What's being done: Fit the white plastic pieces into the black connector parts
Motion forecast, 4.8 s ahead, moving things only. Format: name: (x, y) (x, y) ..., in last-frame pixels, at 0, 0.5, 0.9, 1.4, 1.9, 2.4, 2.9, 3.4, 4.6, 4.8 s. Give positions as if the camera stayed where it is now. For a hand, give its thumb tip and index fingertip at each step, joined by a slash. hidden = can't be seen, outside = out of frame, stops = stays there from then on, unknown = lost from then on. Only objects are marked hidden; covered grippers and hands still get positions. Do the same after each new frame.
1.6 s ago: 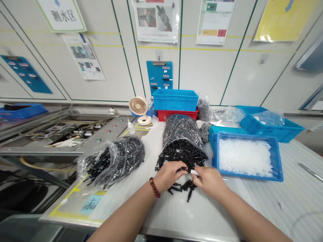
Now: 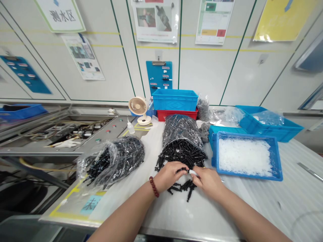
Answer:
handful of black connector parts: (183, 169) (184, 170) (183, 170) (184, 170) (184, 171) (172, 158) hidden hidden hidden hidden
left hand: (187, 171)/(190, 171) (187, 171)/(189, 171) (187, 171)/(189, 171) (186, 172)/(190, 170) (187, 171)/(190, 171) (181, 161)/(179, 161) (178, 167)/(180, 170) (182, 165)/(185, 162) (186, 171)/(190, 170) (186, 171)/(190, 170)

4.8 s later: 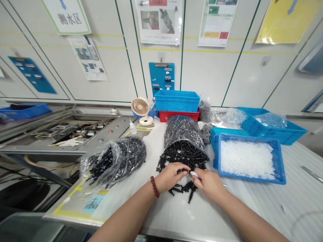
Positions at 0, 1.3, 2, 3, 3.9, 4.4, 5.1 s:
handful of black connector parts: (183, 171) (184, 174) (185, 174) (184, 172) (183, 170) (174, 163) hidden
left hand: (187, 172)/(191, 171) (187, 174)/(189, 174) (187, 173)/(189, 175) (188, 173)/(190, 173) (188, 172)/(190, 169) (181, 160)/(175, 166) (182, 162)/(184, 163)

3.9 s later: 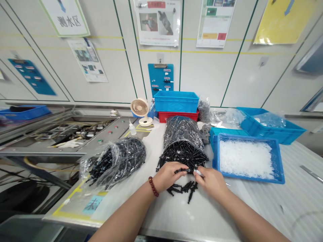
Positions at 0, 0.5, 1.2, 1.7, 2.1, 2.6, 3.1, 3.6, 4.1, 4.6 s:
handful of black connector parts: (182, 171) (173, 163) hidden hidden hidden hidden hidden hidden hidden hidden
handful of black connector parts: hidden hidden (174, 164) (179, 169) (181, 173) (180, 171) (180, 172) (181, 172) (167, 157) hidden
left hand: (187, 172)/(189, 169) (180, 161)/(175, 167) (181, 162)/(183, 164) (185, 170)/(186, 171) (187, 175)/(189, 175) (187, 172)/(190, 172) (188, 173)/(190, 173) (188, 174)/(190, 173) (177, 156)/(172, 160) (175, 169)/(173, 171)

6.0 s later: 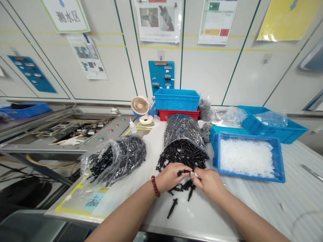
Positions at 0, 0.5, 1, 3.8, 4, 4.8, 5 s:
small white pen-like tool: (194, 174) (192, 172) (194, 173) (191, 165) (195, 167) (193, 172) (193, 172)
right hand: (193, 174)/(196, 179) (195, 174)/(194, 178) (194, 174)/(196, 179) (191, 172)/(191, 167) (195, 172)/(195, 172) (196, 174)/(192, 175) (196, 175)/(192, 175)

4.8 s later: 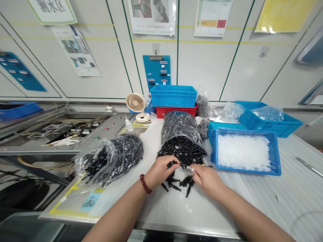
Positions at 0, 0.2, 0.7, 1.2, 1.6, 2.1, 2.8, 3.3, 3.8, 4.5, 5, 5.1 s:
handful of black connector parts: (172, 164) (173, 166) (178, 173) (176, 169) (176, 169) (177, 171) (162, 155) hidden hidden hidden hidden hidden
handful of black connector parts: hidden hidden hidden hidden hidden hidden hidden (173, 167) (170, 160) (174, 163) (175, 165) (176, 166)
left hand: (178, 164)/(179, 164) (179, 166)/(180, 167) (183, 174)/(185, 174) (182, 171)/(186, 169) (182, 171)/(185, 170) (184, 172)/(186, 172) (174, 155)/(167, 160) (173, 169)/(172, 171) (178, 162)/(178, 161) (181, 166)/(183, 165) (182, 167)/(184, 167) (183, 169)/(185, 168)
right hand: (194, 171)/(190, 171) (194, 172)/(190, 172) (189, 175)/(192, 180) (191, 174)/(187, 175) (192, 174)/(189, 177) (189, 174)/(193, 180) (193, 167)/(193, 170) (191, 169)/(189, 168) (194, 171)/(187, 169) (192, 172)/(188, 172) (192, 172)/(188, 173) (192, 173)/(188, 175)

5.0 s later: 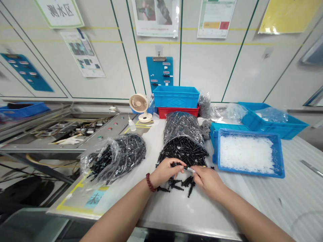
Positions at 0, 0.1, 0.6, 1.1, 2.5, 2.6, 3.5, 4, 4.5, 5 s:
small white pen-like tool: (191, 170) (191, 171) (190, 172) (191, 172) (194, 172) (195, 170) (200, 168) (200, 170) (201, 169) (216, 161)
handful of black connector parts: (177, 165) (178, 166) (179, 168) (179, 168) (180, 168) (179, 166) (184, 174) stops
left hand: (185, 168)/(187, 167) (186, 169)/(188, 169) (185, 170)/(190, 169) (184, 170)/(189, 169) (186, 171)/(188, 170) (184, 169)/(185, 168) (185, 173)/(190, 171) (189, 175)/(191, 176) (188, 174)/(191, 176) (184, 175)/(191, 176)
right hand: (194, 173)/(190, 174) (194, 174)/(190, 175) (194, 174)/(191, 177) (194, 173)/(193, 178) (192, 173)/(194, 178) (194, 171)/(195, 174) (194, 170)/(192, 169) (195, 170)/(199, 176) (197, 170)/(201, 175) (209, 161)/(210, 165)

